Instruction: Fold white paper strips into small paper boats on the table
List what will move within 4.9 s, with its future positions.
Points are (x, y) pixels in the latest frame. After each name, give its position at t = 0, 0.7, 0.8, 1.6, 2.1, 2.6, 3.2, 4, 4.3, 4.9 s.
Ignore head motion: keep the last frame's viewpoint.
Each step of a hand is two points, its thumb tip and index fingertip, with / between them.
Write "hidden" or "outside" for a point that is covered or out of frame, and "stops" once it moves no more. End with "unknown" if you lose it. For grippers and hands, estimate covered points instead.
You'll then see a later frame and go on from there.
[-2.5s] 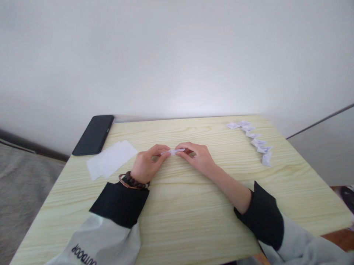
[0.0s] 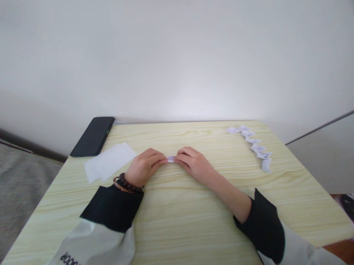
left hand: (167, 160)/(167, 162) (170, 164)/(174, 159) (171, 164)/(174, 160) (171, 164)/(172, 162) (170, 163)/(172, 161) (170, 163)/(172, 162) (169, 165)/(168, 161) (169, 164)/(171, 164) (169, 162)/(170, 158) (166, 161)/(166, 155)
right hand: (175, 161)/(174, 162) (177, 162)/(175, 161) (176, 163)/(175, 161) (178, 162)/(174, 163) (177, 164)/(173, 164) (177, 164)/(173, 164) (182, 164)/(177, 163) (179, 162)/(173, 158) stops

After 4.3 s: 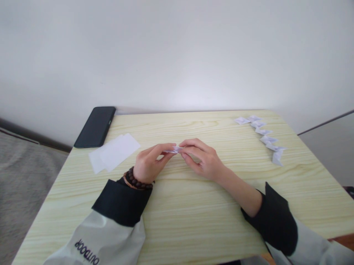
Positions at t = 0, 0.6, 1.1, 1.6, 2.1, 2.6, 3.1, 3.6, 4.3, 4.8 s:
left hand: (175, 153)/(176, 150) (172, 152)/(172, 146) (172, 149)/(170, 147) (170, 147)/(170, 148) (173, 151)/(174, 151) stops
right hand: (185, 156)/(179, 154) (186, 154)/(180, 156) (191, 148)/(186, 145) (190, 145)/(188, 143) (185, 152)/(182, 153) (182, 154)/(180, 154) (184, 151)/(181, 152) (185, 150)/(182, 146) (187, 149)/(182, 148) (185, 152)/(181, 151)

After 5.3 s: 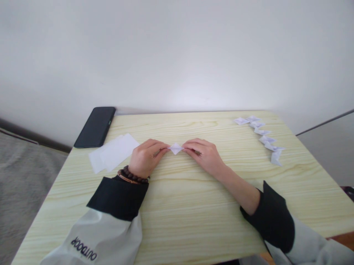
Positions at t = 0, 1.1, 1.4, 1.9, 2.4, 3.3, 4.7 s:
small white paper boat: (175, 149) (179, 147) (178, 147) (180, 142) (181, 151) (180, 148) (177, 147)
left hand: (169, 148)/(170, 147) (172, 150)/(173, 147) (171, 148)/(171, 147) (171, 150)/(173, 138) (173, 150)/(174, 149) (174, 148)/(173, 145) (172, 153)/(176, 149)
right hand: (184, 150)/(181, 149) (187, 147)/(184, 146) (187, 145)/(184, 146) (190, 142)/(187, 148) (187, 144)/(186, 152) (190, 145)/(187, 145) (186, 148)/(182, 148)

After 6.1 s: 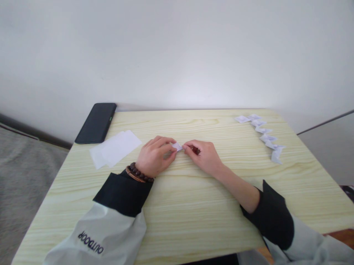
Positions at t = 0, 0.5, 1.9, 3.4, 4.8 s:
small white paper boat: (177, 146) (179, 146) (241, 128) (247, 129) (247, 129)
white paper sheet: (121, 148) (121, 148) (121, 148) (133, 144) (123, 139)
left hand: (175, 152)/(177, 152) (173, 147)/(172, 146) (177, 148)/(180, 143) (137, 146)/(136, 139) (117, 125)/(114, 123)
right hand: (184, 148)/(182, 150) (188, 145)/(185, 146) (248, 127)/(243, 127) (174, 144)/(170, 141) (176, 147)/(171, 142)

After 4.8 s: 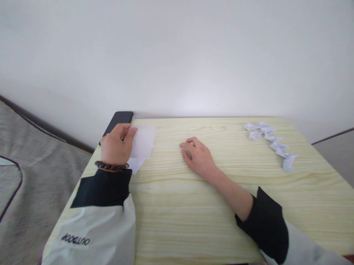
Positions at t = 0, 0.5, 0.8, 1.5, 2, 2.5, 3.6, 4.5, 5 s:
white paper sheet: (141, 141) (176, 151) (181, 148) (181, 149) (179, 151) stops
left hand: (135, 129)/(132, 128) (169, 140)/(168, 141) (180, 148)/(172, 141) (166, 131)/(179, 142) (170, 134)/(179, 143) (169, 133)/(179, 143) (177, 143)/(178, 147) stops
right hand: (184, 151)/(180, 146) (188, 147)/(187, 137) (190, 144)/(187, 143) (192, 146)/(184, 146) (186, 146)/(184, 145) (190, 147)/(182, 149) (186, 146)/(193, 158) (187, 143)/(190, 160) (188, 142)/(189, 162)

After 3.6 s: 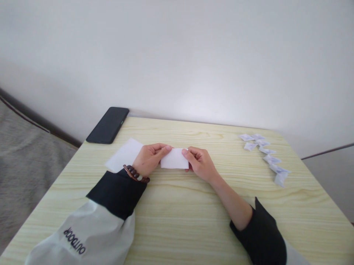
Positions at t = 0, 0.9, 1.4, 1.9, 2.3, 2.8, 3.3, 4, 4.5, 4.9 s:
right hand: (182, 151)/(188, 165) (184, 148)/(184, 167) (185, 147)/(184, 169) (184, 149)/(183, 167) (183, 149)/(183, 167) (182, 151)/(185, 166) (183, 150)/(186, 164) (183, 151)/(185, 165) (182, 152)/(183, 163) (177, 157)/(177, 160)

